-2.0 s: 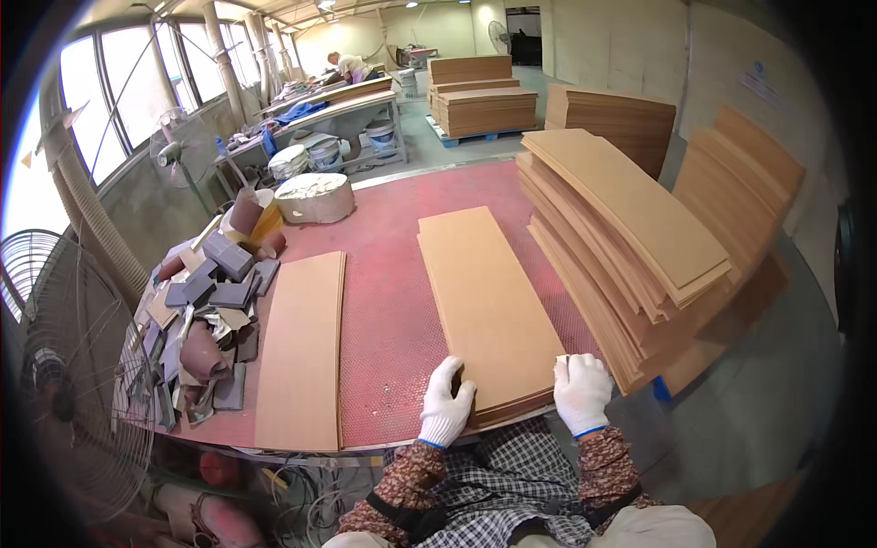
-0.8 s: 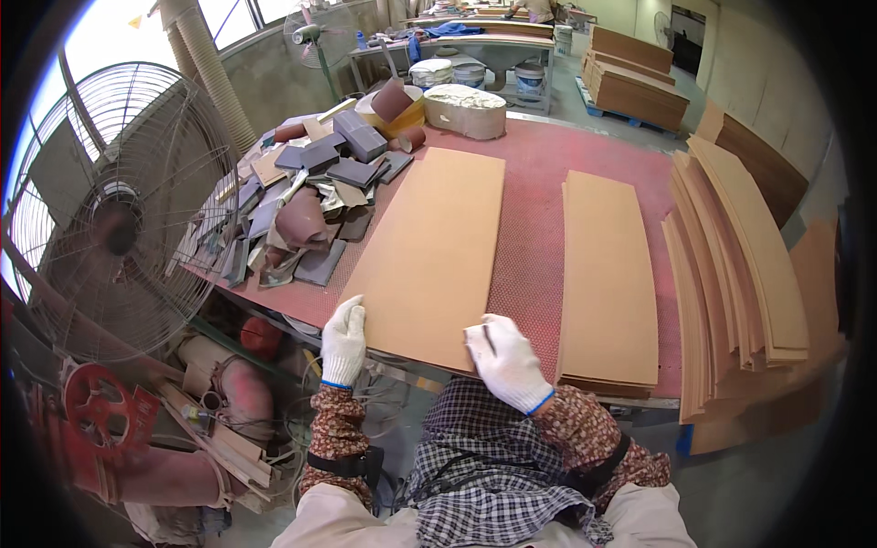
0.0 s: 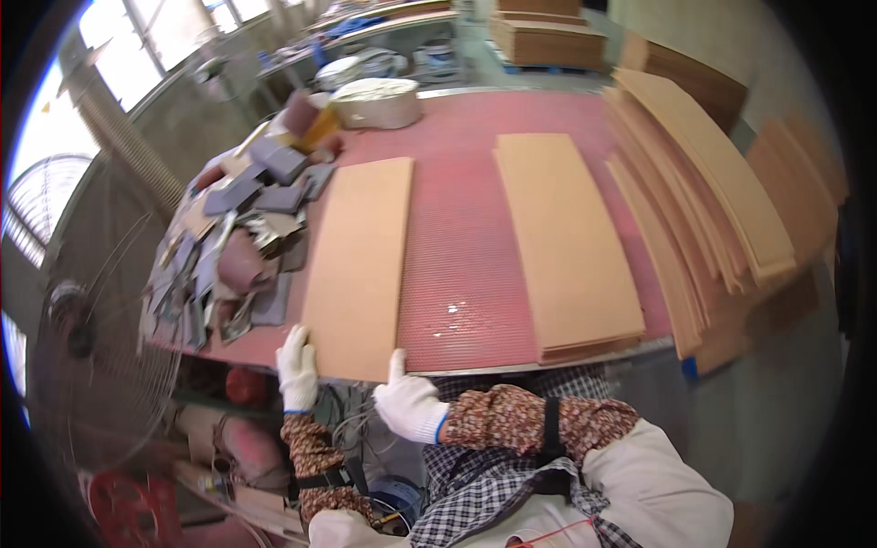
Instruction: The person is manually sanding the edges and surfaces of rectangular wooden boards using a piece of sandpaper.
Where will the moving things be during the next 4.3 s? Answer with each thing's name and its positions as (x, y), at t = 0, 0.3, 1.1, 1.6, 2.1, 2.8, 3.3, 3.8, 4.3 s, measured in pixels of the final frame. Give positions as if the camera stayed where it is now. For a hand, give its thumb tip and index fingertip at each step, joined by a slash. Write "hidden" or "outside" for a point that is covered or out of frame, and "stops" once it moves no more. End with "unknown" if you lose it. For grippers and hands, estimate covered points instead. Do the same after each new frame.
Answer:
small folded sandpaper piece: (426, 372) (418, 384) (617, 323) (607, 292) (571, 179) (574, 168) (586, 185) (601, 270) (596, 322)
left hand: (310, 349)/(305, 331) (320, 340)/(308, 319) (530, 274)/(514, 249) (524, 276)/(515, 250) (529, 311)/(524, 283) (570, 408)/(570, 378) (545, 318)/(542, 292) (523, 263)/(515, 241) unknown
right hand: (388, 404)/(395, 394) (423, 393)/(435, 386) (614, 326)/(621, 330) (604, 295)/(614, 304) (565, 186)/(576, 192) (570, 173)/(575, 174) (583, 189)/(591, 194) (597, 274)/(607, 279) (591, 325)/(601, 335)

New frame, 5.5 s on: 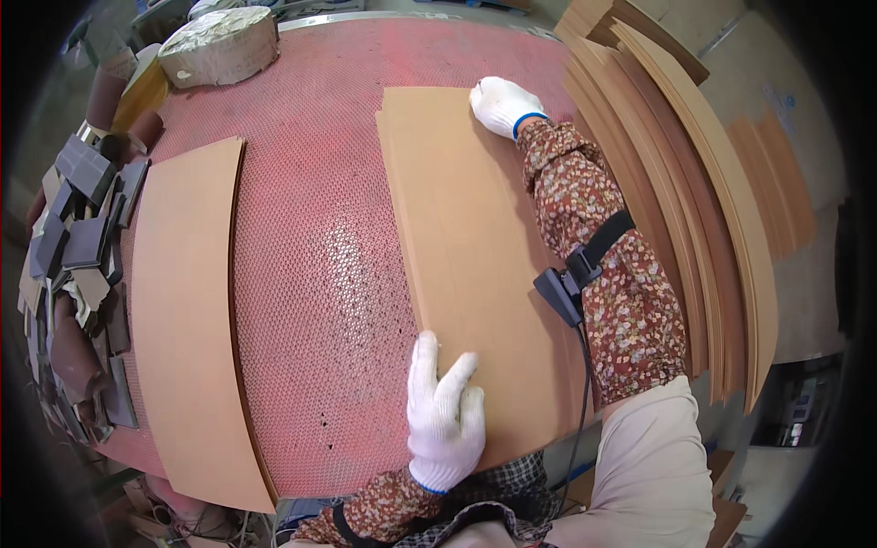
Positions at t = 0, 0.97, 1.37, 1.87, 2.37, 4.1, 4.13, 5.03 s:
small folded sandpaper piece: (477, 86) (483, 109) (516, 266) (500, 316) (484, 249) (478, 147) (478, 165) (487, 339)
left hand: (461, 390)/(463, 360) (414, 234)/(404, 191) (410, 235)/(397, 196) (411, 236)/(397, 198) (406, 242)/(395, 200) (439, 273)/(428, 233) (437, 271)/(424, 231) (425, 259)/(413, 226)
right hand: (474, 95)/(480, 99) (479, 113)/(491, 127) (509, 272)/(524, 281) (493, 324)/(509, 334) (480, 253)/(498, 266) (474, 152)/(490, 162) (476, 168)/(493, 179) (480, 347)/(495, 355)

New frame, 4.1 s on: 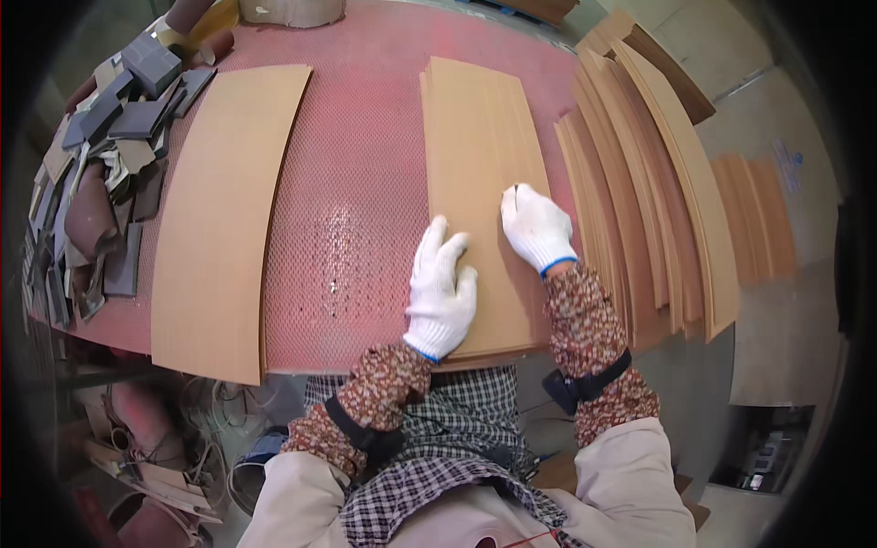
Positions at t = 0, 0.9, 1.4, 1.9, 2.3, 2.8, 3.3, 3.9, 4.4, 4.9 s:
small folded sandpaper piece: (511, 190) (495, 338) (498, 305) (498, 144) (497, 116) (513, 120) (495, 165) (485, 329) (470, 335) (474, 202)
left hand: (465, 274)/(462, 240) (454, 262)/(448, 232) (455, 264)/(454, 232) (467, 333)/(470, 300) (467, 410)/(475, 378) (470, 401)/(478, 368) (456, 279)/(453, 242) (436, 255)/(430, 225) (440, 254)/(440, 225) (449, 254)/(451, 221)
right hand: (510, 194)/(521, 204) (489, 343)/(499, 352) (494, 310)/(506, 320) (493, 160)/(498, 164) (498, 125)/(504, 130) (510, 122)/(519, 129) (491, 170)/(505, 181) (478, 334)/(491, 347) (463, 341)/(477, 357) (471, 204)/(484, 214)

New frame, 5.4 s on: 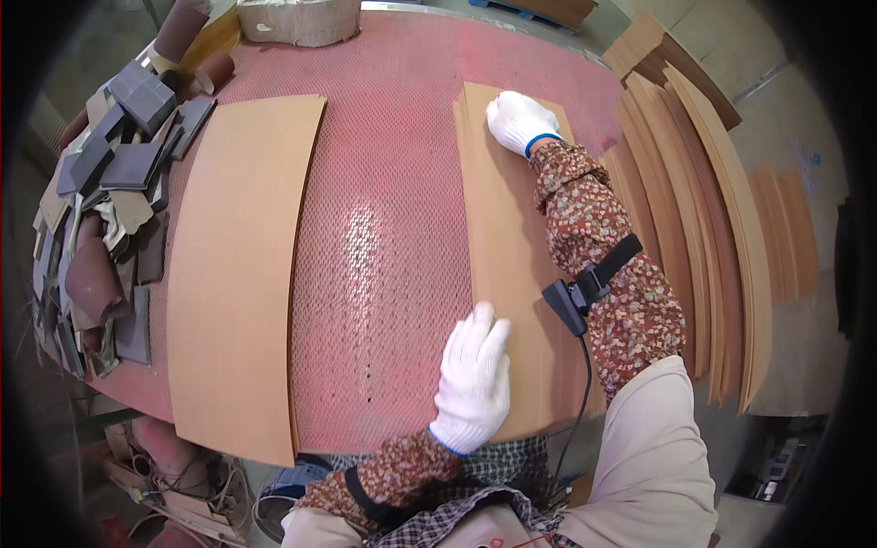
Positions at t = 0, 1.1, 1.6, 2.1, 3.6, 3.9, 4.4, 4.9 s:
rectangular wooden board: (534, 247) (534, 247) (534, 247) (528, 226) (234, 253) (237, 239) (231, 225) (222, 206)
small folded sandpaper piece: (495, 100) (491, 134) (497, 342) (582, 329) (309, 390) (283, 374) (264, 372) (358, 412)
left hand: (499, 360)/(506, 325) (471, 260)/(472, 217) (464, 269)/(463, 232) (469, 306)/(461, 274) (190, 358)/(183, 348) (191, 343)/(174, 329) (177, 345)/(163, 326) (235, 306)/(214, 275)
right hand: (498, 107)/(505, 114) (489, 142)/(503, 156) (491, 345)/(505, 362) (578, 332)/(582, 339) (307, 399)/(308, 384) (281, 383)/(283, 368) (261, 381)/(262, 360) (370, 427)/(368, 408)

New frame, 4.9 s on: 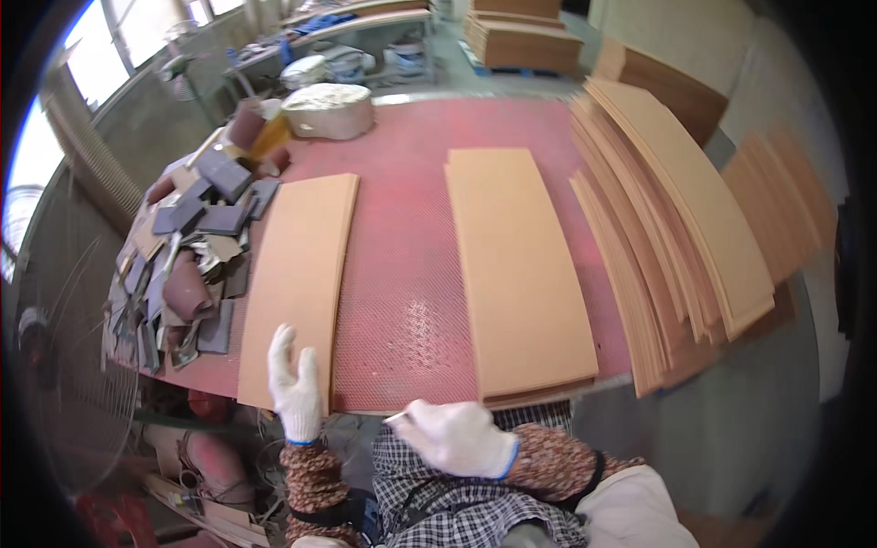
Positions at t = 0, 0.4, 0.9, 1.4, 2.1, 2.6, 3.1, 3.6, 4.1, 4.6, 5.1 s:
small folded sandpaper piece: (395, 419) (573, 374) (556, 372) (562, 313) (524, 176) (522, 153) (518, 160) (568, 305) (576, 394) (562, 370) (528, 204)
left hand: (306, 351)/(290, 330) (464, 262)/(444, 248) (453, 277)/(430, 255) (471, 278)/(451, 251) (479, 280)/(462, 251) (487, 311)/(474, 278) (481, 283)/(465, 253) (483, 286)/(467, 260) (488, 287)/(472, 261) (483, 282)/(469, 257) (497, 307)/(483, 277)
right hand: (403, 430)/(403, 417) (569, 374)/(575, 381) (552, 375)/(563, 386) (555, 322)/(566, 329) (524, 180)/(532, 183) (518, 154)/(527, 158) (516, 162)/(526, 166) (564, 309)/(575, 314) (570, 396)/(580, 407) (558, 372)/(568, 379) (527, 209)/(535, 213)

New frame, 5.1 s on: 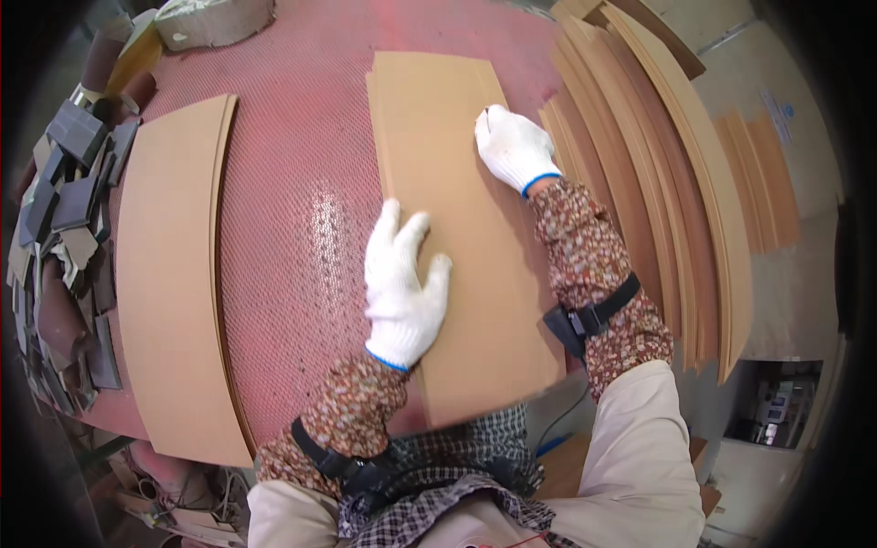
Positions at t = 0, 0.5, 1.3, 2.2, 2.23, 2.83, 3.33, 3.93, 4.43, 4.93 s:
small folded sandpaper piece: (484, 114) (462, 52) (516, 305) (499, 362) (500, 350) (431, 66) (436, 32) (486, 262) (491, 390) (480, 394)
left hand: (435, 259)/(417, 216) (458, 305)/(441, 265) (418, 235)/(395, 194) (419, 232)/(397, 192) (418, 232)/(396, 192) (416, 233)/(394, 190) (426, 255)/(407, 208) (420, 240)/(395, 197) (413, 236)/(392, 200) (411, 231)/(400, 202)
right hand: (482, 121)/(491, 126) (461, 54)/(469, 59) (511, 313)/(524, 319) (496, 368)/(507, 374) (495, 359)/(508, 368) (427, 72)/(436, 79) (430, 37)/(441, 42) (480, 269)/(496, 276) (486, 392)/(498, 407) (476, 397)/(490, 415)

